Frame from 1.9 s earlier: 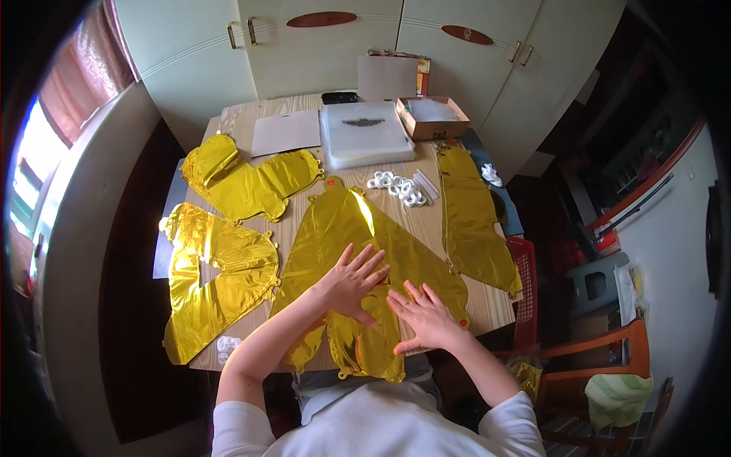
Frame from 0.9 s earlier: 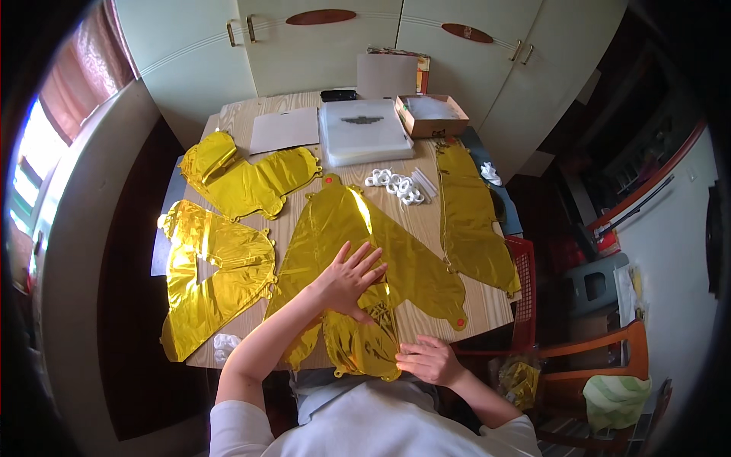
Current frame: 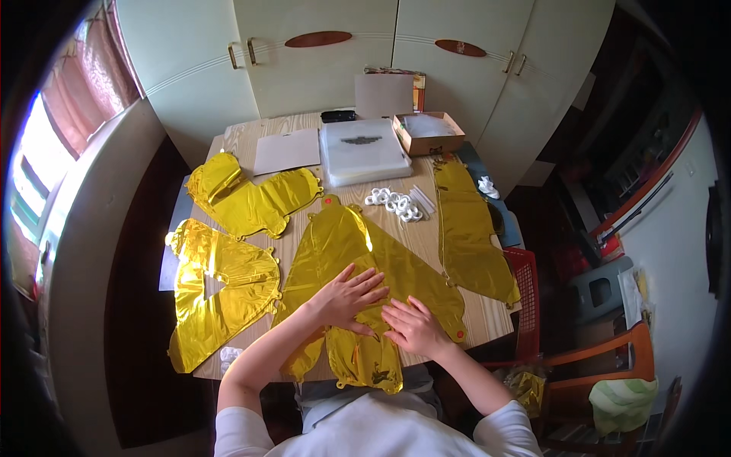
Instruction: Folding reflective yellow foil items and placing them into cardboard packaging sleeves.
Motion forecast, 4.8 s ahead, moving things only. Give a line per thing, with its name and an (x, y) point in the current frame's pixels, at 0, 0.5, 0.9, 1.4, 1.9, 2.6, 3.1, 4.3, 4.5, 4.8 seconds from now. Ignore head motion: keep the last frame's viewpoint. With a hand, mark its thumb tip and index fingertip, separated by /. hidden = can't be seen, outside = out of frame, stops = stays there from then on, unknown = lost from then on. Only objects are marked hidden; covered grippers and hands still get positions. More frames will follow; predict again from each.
left hand: (372, 334)/(387, 286) (369, 334)/(388, 293) (375, 296)/(380, 276) (371, 291)/(378, 274) (376, 290)/(374, 257) (370, 307)/(372, 263) unknown

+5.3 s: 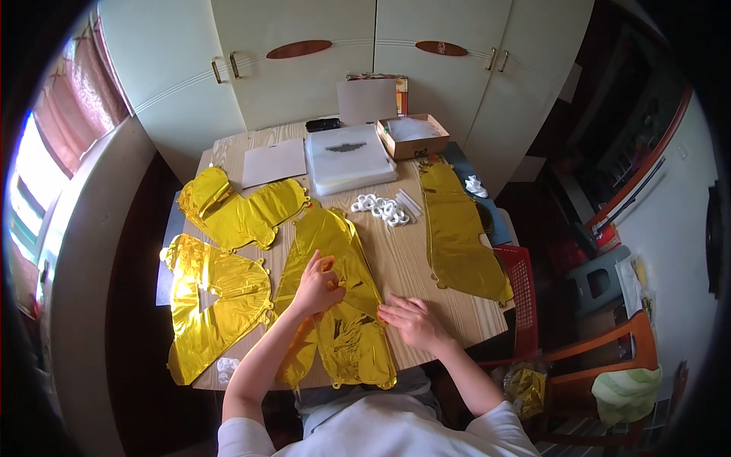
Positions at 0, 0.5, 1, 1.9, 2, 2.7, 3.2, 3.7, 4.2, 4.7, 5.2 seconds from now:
left hand: (342, 292)/(335, 286) (358, 255)/(345, 248) (351, 253)/(343, 253) (383, 313)/(381, 284) (383, 306)/(378, 279) (369, 268)/(351, 237) (364, 286)/(352, 232) (368, 287)/(353, 234) (368, 269)/(351, 222) (358, 237)/(331, 192) (342, 225)/(327, 205)
right hand: (396, 321)/(381, 314) (396, 321)/(383, 314) (395, 322)/(384, 316) (396, 324)/(386, 318) (397, 324)/(386, 317) (398, 325)/(386, 318) (391, 289)/(375, 285) (401, 309)/(388, 309) (410, 324)/(396, 321) (409, 324)/(395, 322) (411, 317)/(399, 320)

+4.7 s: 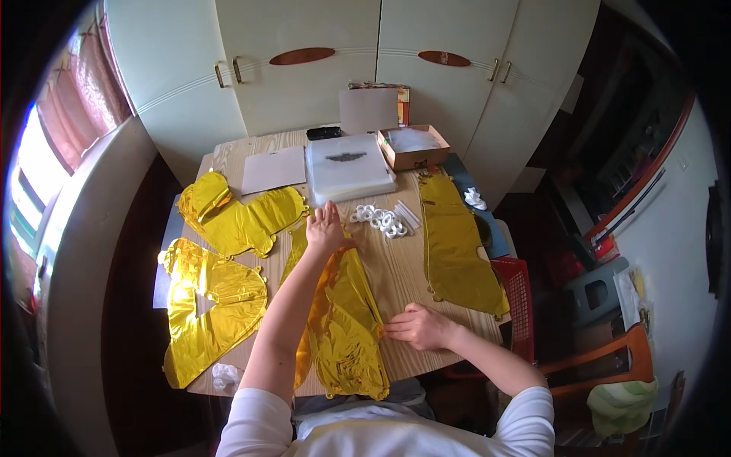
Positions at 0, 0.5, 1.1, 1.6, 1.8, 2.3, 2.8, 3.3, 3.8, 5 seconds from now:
left hand: (355, 247)/(330, 201) (340, 235)/(325, 214) (323, 322)/(312, 296) (331, 323)/(317, 292) (328, 325)/(315, 293) (330, 325)/(318, 292) (314, 324)/(316, 306) (318, 325)/(318, 306) (319, 327)/(319, 306) (284, 371)/(265, 368)
right hand: (404, 335)/(391, 333) (406, 328)/(394, 331) (369, 296)/(370, 272) (367, 298)/(369, 272) (366, 301)/(367, 274) (365, 305)/(368, 273) (400, 396)/(389, 374) (404, 383)/(399, 380) (392, 312)/(385, 290) (373, 310)/(368, 283)

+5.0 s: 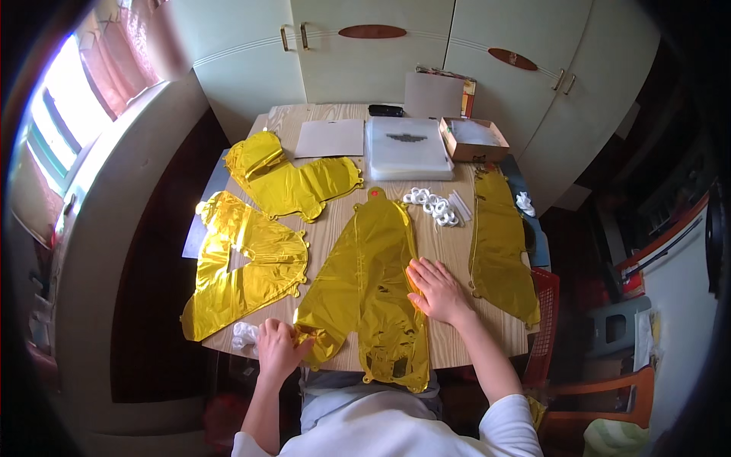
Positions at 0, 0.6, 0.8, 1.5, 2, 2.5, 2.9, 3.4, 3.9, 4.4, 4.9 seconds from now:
left hand: (307, 341)/(289, 335) (310, 342)/(284, 337) (306, 346)/(288, 340) (407, 337)/(398, 332) (399, 323)/(391, 304) (374, 299)/(371, 256) (371, 308)/(375, 259) (364, 324)/(377, 263) (360, 342)/(372, 279) (364, 314)/(366, 265) (362, 330)/(370, 270)
right hand: (410, 295)/(410, 267) (411, 302)/(413, 273) (411, 303)/(413, 274) (414, 300)/(414, 274) (406, 309)/(409, 295) (406, 311)/(405, 307) stops

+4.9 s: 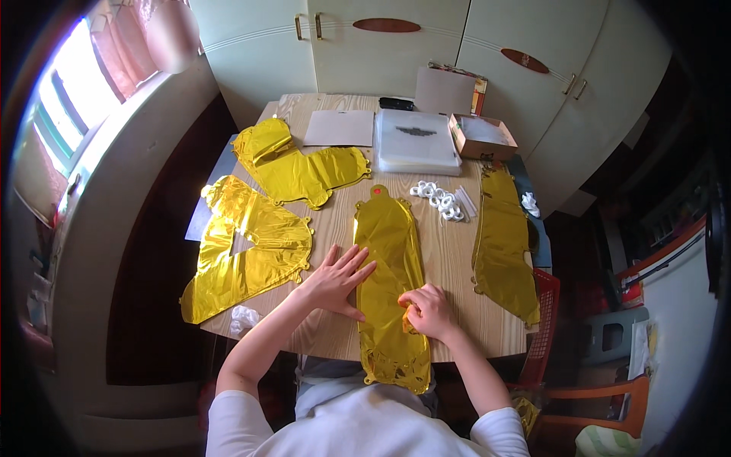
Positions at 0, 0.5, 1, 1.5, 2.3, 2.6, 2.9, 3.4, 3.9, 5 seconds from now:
left hand: (362, 320)/(374, 260) (364, 304)/(364, 241) (359, 288)/(357, 224) (360, 290)/(358, 225) (388, 303)/(382, 257) (389, 307)/(383, 258) (385, 309)/(383, 258) (374, 293)/(373, 244) (371, 281)/(361, 231) (370, 284)/(368, 238)
right hand: (412, 306)/(405, 301) (412, 307)/(404, 301) (413, 308)/(405, 300) (363, 331)/(357, 310) (376, 344)/(370, 323) (415, 333)/(413, 310) (412, 340)/(413, 311) (412, 340)/(412, 311) (412, 342)/(412, 313) (410, 346)/(407, 328)

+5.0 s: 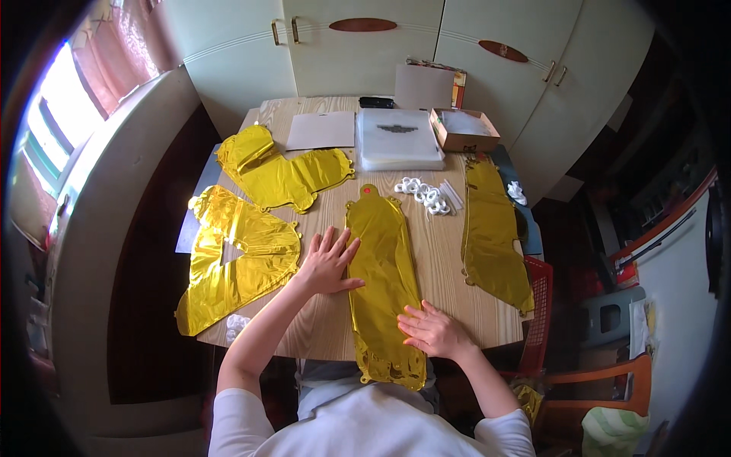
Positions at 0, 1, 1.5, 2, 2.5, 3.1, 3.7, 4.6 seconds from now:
gold foil balloon: (383, 282) (384, 281) (387, 281) (386, 283) (382, 282) (382, 282) (382, 282) (377, 303)
grey cardboard card: (322, 130) (322, 130) (322, 130) (322, 130) (322, 130) (322, 130) (322, 129) (373, 261)
left hand: (361, 284)/(357, 238) (351, 283)/(347, 220) unknown
right hand: (406, 343)/(402, 325) (403, 344)/(398, 329) (358, 334)/(349, 313) (359, 344)/(349, 328) (359, 345)/(349, 329) (360, 348)/(347, 329) (360, 350)/(347, 332) (362, 354)/(355, 340)

